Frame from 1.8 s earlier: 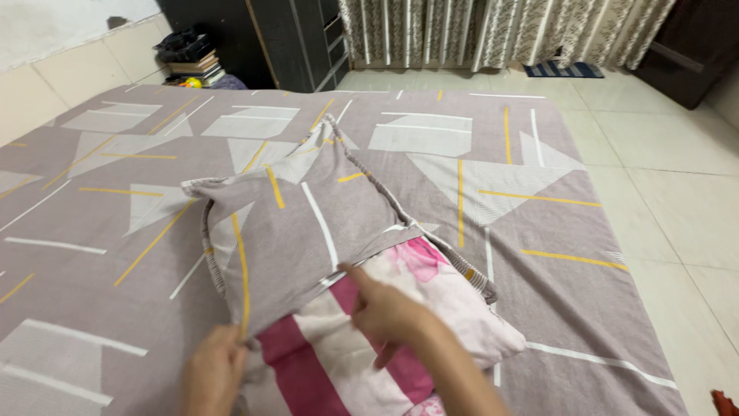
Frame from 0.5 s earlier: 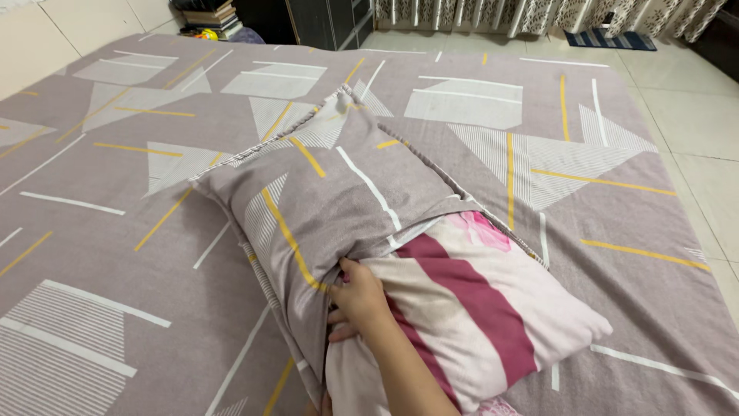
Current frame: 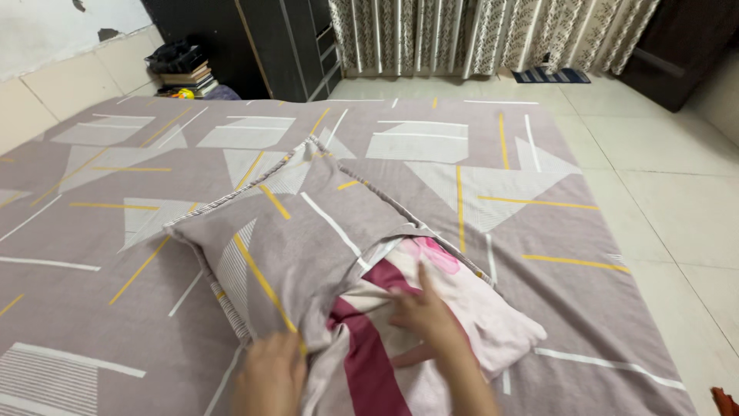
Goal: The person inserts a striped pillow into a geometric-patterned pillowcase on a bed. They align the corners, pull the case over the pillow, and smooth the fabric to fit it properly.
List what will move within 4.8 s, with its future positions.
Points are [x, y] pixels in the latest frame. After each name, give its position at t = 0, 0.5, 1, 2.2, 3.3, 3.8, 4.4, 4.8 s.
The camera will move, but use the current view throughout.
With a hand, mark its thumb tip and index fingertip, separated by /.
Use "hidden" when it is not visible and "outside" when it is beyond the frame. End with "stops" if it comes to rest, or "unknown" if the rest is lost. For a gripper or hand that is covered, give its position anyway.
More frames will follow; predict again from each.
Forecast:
pink and white striped pillow: [398, 329] [389, 309] [389, 308] [400, 308] [404, 321] [348, 299] [351, 295] [372, 328]
grey geometric-patterned pillowcase: [306, 243] [297, 244] [306, 238] [298, 232] [313, 230] [307, 228] [296, 232] [305, 247]
left hand: [295, 351]/[289, 342] [456, 322]/[447, 287] [469, 290]/[463, 279] [449, 286]/[382, 257] [389, 267]/[379, 253] [346, 289]/[343, 258] [369, 295]/[357, 237] [300, 342]/[283, 314]
right hand: [386, 294]/[417, 268] [476, 239]/[470, 213] [481, 297]/[462, 258] [461, 299]/[439, 291] [492, 384]/[496, 380] [470, 375]/[477, 370] [459, 301]/[462, 293] [505, 214]/[478, 173]

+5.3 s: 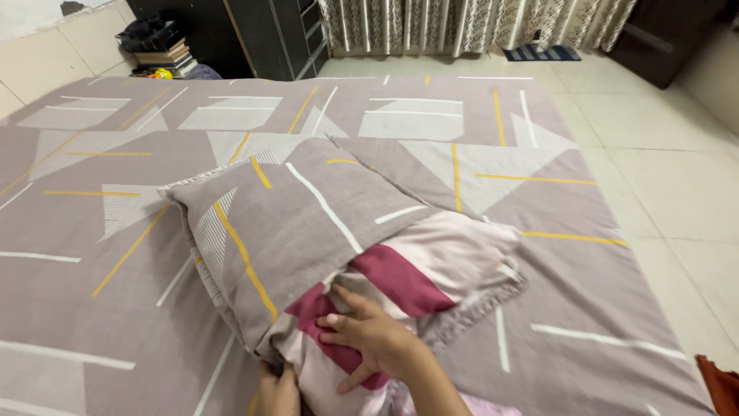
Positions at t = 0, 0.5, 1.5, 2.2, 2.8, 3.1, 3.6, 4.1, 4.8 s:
pink and white striped pillow: [387, 295] [416, 301] [430, 306] [460, 308] [432, 292] [440, 296] [440, 296] [440, 296] [420, 302]
grey geometric-patterned pillowcase: [294, 231] [318, 248] [313, 256] [307, 252] [317, 232] [317, 232] [317, 232] [317, 232] [308, 242]
left hand: [290, 351]/[272, 341] [330, 400]/[315, 393] [338, 373]/[329, 366] [432, 276]/[428, 277] [481, 302]/[474, 305] [410, 228]/[407, 222] [199, 31]/[199, 22] [376, 154]/[366, 146] [388, 310]/[360, 243]
right hand: [328, 319]/[331, 288] [346, 297]/[338, 292] [360, 341]/[360, 302] [496, 231]/[492, 184] [580, 231]/[558, 208] [672, 138]/[618, 91] unknown

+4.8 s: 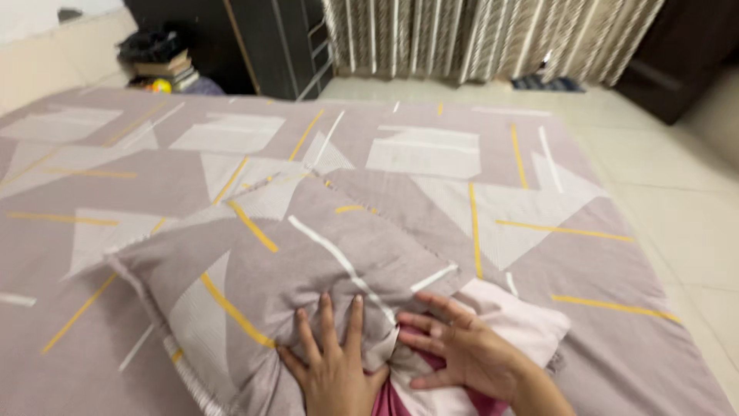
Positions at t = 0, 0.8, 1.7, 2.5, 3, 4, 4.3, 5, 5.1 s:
pink and white striped pillow: [427, 364] [437, 343] [355, 322] [349, 327] [375, 382] [321, 317] [319, 333] [324, 360] [324, 362]
grey geometric-patterned pillowcase: [294, 283] [307, 262] [285, 273] [270, 253] [286, 282] [287, 232] [275, 246] [283, 246] [286, 249]
left hand: [386, 364]/[355, 283] [487, 310]/[486, 310] [383, 368]/[374, 332] outside outside [273, 366]/[248, 309] outside/[261, 379] outside outside
right hand: [434, 324]/[413, 293] [594, 274]/[547, 249] [388, 312]/[377, 267] [383, 311]/[376, 251] [407, 358]/[385, 295] [354, 386]/[331, 300] [347, 380]/[352, 291] [360, 343]/[361, 289] [360, 350]/[360, 288]

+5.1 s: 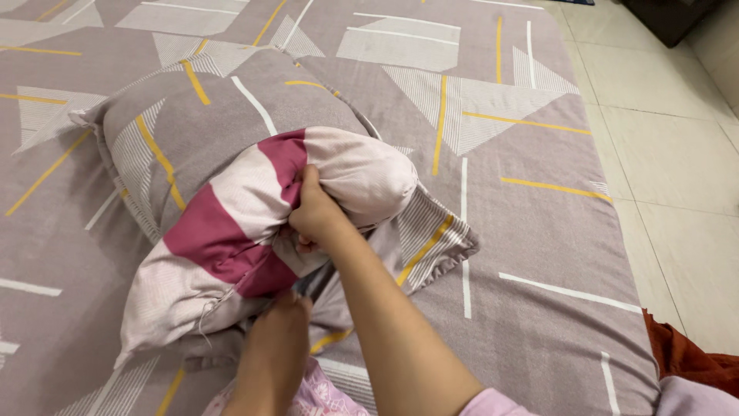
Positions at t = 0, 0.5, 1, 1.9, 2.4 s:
pink and white striped pillow: [260, 222] [270, 234] [282, 218] [303, 206] [327, 182]
grey geometric-patterned pillowcase: [227, 127] [231, 142] [232, 130] [239, 133] [248, 131]
left hand: [295, 321]/[302, 310] [316, 313]/[310, 310] [231, 296]/[217, 277] [240, 276]/[246, 272] [276, 226]/[284, 220]
right hand: [298, 220]/[303, 171] [315, 215]/[312, 189] [336, 244]/[327, 207] [337, 220]/[341, 198] [367, 241]/[325, 220]

